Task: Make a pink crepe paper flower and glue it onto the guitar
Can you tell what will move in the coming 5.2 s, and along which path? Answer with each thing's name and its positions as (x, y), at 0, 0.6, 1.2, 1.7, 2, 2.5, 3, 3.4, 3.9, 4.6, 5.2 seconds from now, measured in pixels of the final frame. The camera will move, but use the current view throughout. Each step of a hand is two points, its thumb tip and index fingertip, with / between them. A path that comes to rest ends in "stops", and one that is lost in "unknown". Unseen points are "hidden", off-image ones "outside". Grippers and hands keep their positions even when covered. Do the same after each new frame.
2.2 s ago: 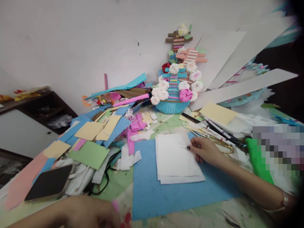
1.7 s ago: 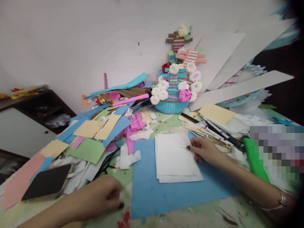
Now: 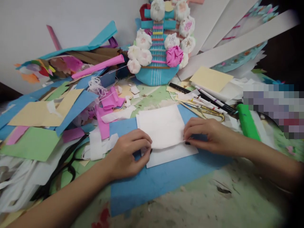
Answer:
left hand: (148, 149)/(153, 151) (146, 142)/(146, 148) (146, 141)/(141, 148) (145, 141)/(141, 144) (147, 145)/(164, 142) (150, 148)/(159, 145) (145, 150)/(151, 150) (143, 152)/(146, 156) (147, 164)/(158, 160) (173, 186)/(168, 147) (163, 159)/(159, 153)
right hand: (189, 142)/(187, 145) (186, 135)/(187, 139) (184, 134)/(191, 138) (185, 134)/(193, 137) (184, 133)/(178, 133) (183, 140)/(175, 143) (194, 135)/(189, 143) (203, 131)/(193, 142) (197, 142)/(193, 147) (184, 157)/(171, 149) (199, 149)/(188, 144)

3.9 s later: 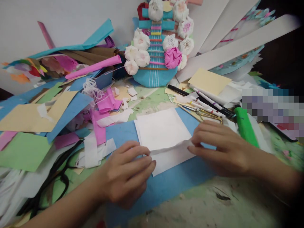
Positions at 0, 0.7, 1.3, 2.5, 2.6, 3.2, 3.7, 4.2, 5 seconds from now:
white tissue paper sheet: (162, 132) (162, 130) (162, 131) (163, 133) (163, 133) (166, 132) (170, 130) (155, 115) (171, 125)
gold-handled scissors: (202, 112) (202, 112) (202, 112) (202, 112) (202, 112) (201, 111) (206, 111) (233, 93) (229, 137)
left hand: (145, 173)/(156, 168) (172, 194)/(167, 153) (161, 166)/(157, 159) unknown
right hand: (197, 149)/(192, 154) (183, 164)/(170, 155) (198, 154)/(187, 149) (190, 201)/(159, 163) (190, 195)/(164, 155) (208, 112)/(205, 114) (208, 113)/(210, 116) (232, 96)/(224, 98) (210, 161)/(203, 135)

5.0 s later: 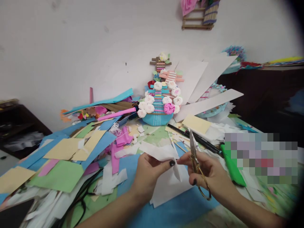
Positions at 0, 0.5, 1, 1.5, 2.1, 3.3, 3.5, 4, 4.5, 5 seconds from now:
white tissue paper sheet: (164, 157) (168, 165) (175, 177) (166, 172) (166, 172) (164, 163) (158, 156) (161, 166) (165, 174) (166, 175)
gold-handled scissors: (197, 166) (198, 169) (196, 156) (194, 163) (191, 167) (198, 160) (197, 169) (193, 178) (195, 179) (194, 183)
left hand: (175, 162)/(171, 154) (168, 160)/(158, 156) (161, 152)/(160, 146) (155, 145)/(155, 147) (162, 158)/(160, 156) (158, 154)/(157, 150) (151, 145)/(150, 142) (153, 151)/(147, 146) (157, 158)/(158, 152) (159, 163)/(164, 158)
right hand: (184, 179)/(183, 165) (185, 176)/(187, 172) (189, 165)/(184, 160) (182, 167)/(181, 162) (180, 174)/(181, 168) (190, 165)/(186, 165) (202, 177)/(187, 187) (203, 176)/(181, 198) (204, 182)/(180, 197) (205, 193)/(179, 201)

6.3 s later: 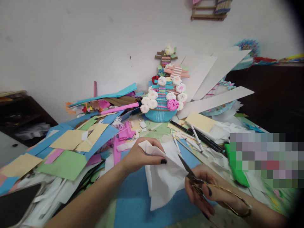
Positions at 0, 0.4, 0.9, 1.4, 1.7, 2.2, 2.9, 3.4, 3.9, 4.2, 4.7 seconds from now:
white tissue paper sheet: (165, 174) (164, 174) (164, 174) (169, 181) (167, 181) (167, 171) (167, 170) (167, 173) (168, 175) (168, 175) (168, 172)
left hand: (166, 162)/(163, 157) (165, 162)/(161, 157) (165, 164)/(162, 157) (171, 172)/(170, 162) (171, 171)/(168, 162) (164, 157)/(165, 156) (165, 158)/(166, 157) (166, 166)/(167, 164) (168, 170)/(170, 166) (169, 172)/(171, 167) (163, 161)/(164, 158)

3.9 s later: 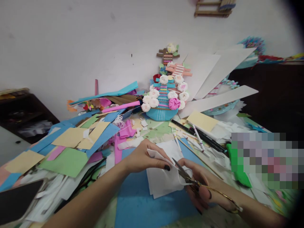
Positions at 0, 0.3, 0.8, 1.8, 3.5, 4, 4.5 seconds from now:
white tissue paper sheet: (170, 174) (170, 174) (169, 171) (170, 172) (168, 164) (169, 166) (173, 174)
left hand: (169, 168)/(171, 165) (170, 171)/(172, 166) (164, 160)/(166, 157) (167, 162)/(168, 160) (163, 160)/(167, 149) (165, 161)/(171, 158) (173, 166)/(178, 166)
right hand: (202, 191)/(176, 175) (205, 191)/(176, 174) (206, 193)/(177, 172) (200, 192)/(176, 172) (206, 185)/(173, 159) unknown

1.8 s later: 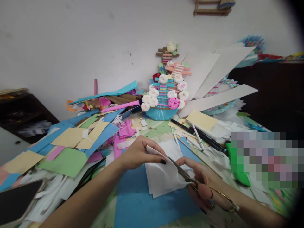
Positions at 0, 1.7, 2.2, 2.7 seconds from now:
white tissue paper sheet: (169, 171) (167, 164) (168, 165) (172, 173)
left hand: (166, 162)/(167, 159) (162, 160)/(166, 149) (164, 161)/(170, 158) (172, 165)/(177, 165)
right hand: (199, 191)/(175, 171) (205, 184)/(173, 158) unknown

